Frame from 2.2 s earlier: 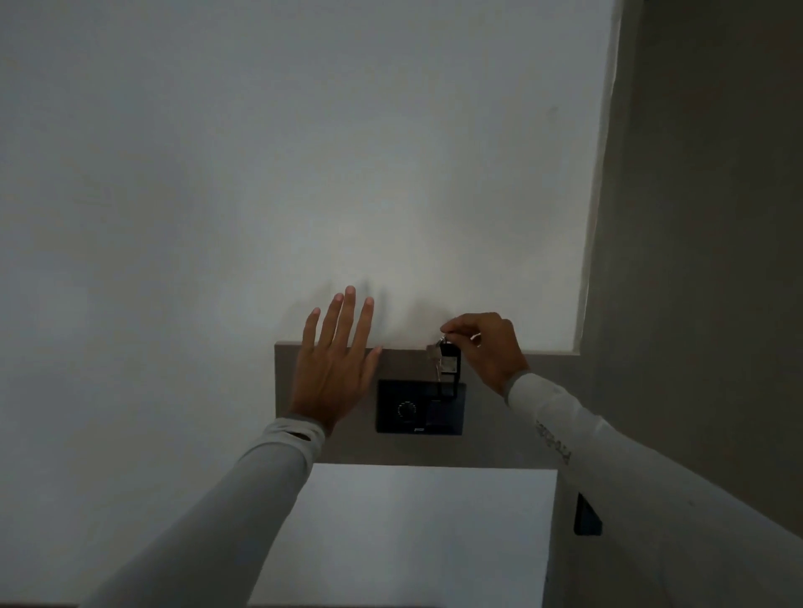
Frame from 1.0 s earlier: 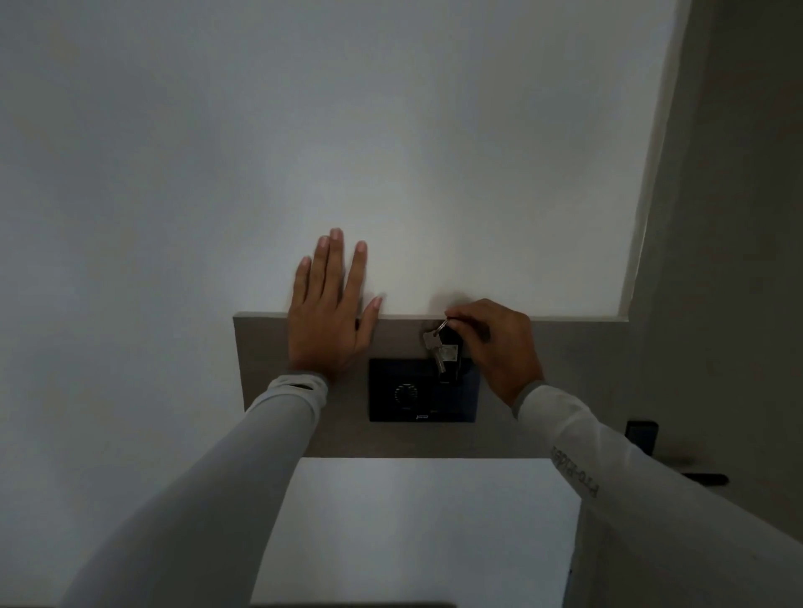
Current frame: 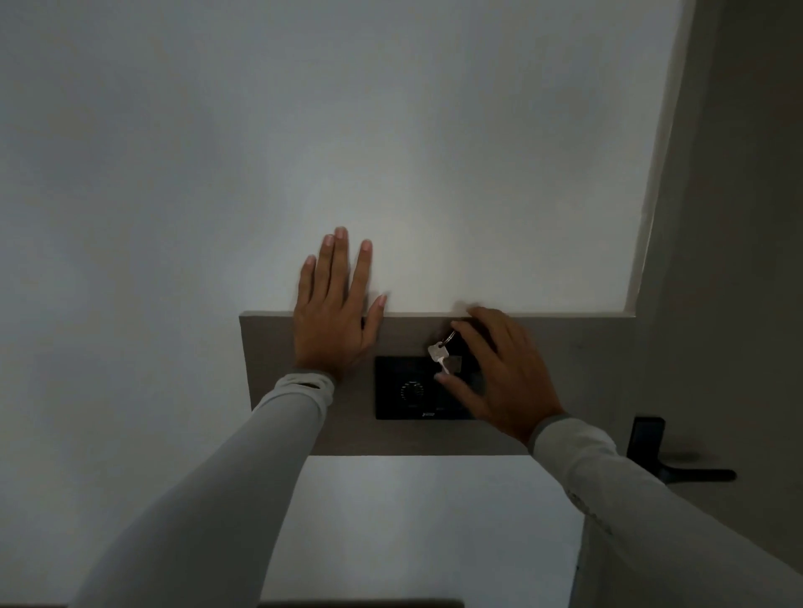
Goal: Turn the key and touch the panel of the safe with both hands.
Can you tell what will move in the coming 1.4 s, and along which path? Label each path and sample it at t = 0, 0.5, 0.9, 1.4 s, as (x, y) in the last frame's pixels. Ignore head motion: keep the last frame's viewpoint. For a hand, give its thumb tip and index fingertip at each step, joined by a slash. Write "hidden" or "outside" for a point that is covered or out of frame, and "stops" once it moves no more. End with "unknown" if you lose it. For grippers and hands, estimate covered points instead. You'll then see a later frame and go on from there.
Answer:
left hand: (379, 287)/(356, 239) (377, 289)/(356, 241) (381, 289)/(357, 239) (352, 302)/(318, 247)
right hand: (443, 367)/(463, 325) (411, 407)/(456, 334) (417, 406)/(454, 329) (427, 398)/(467, 312)

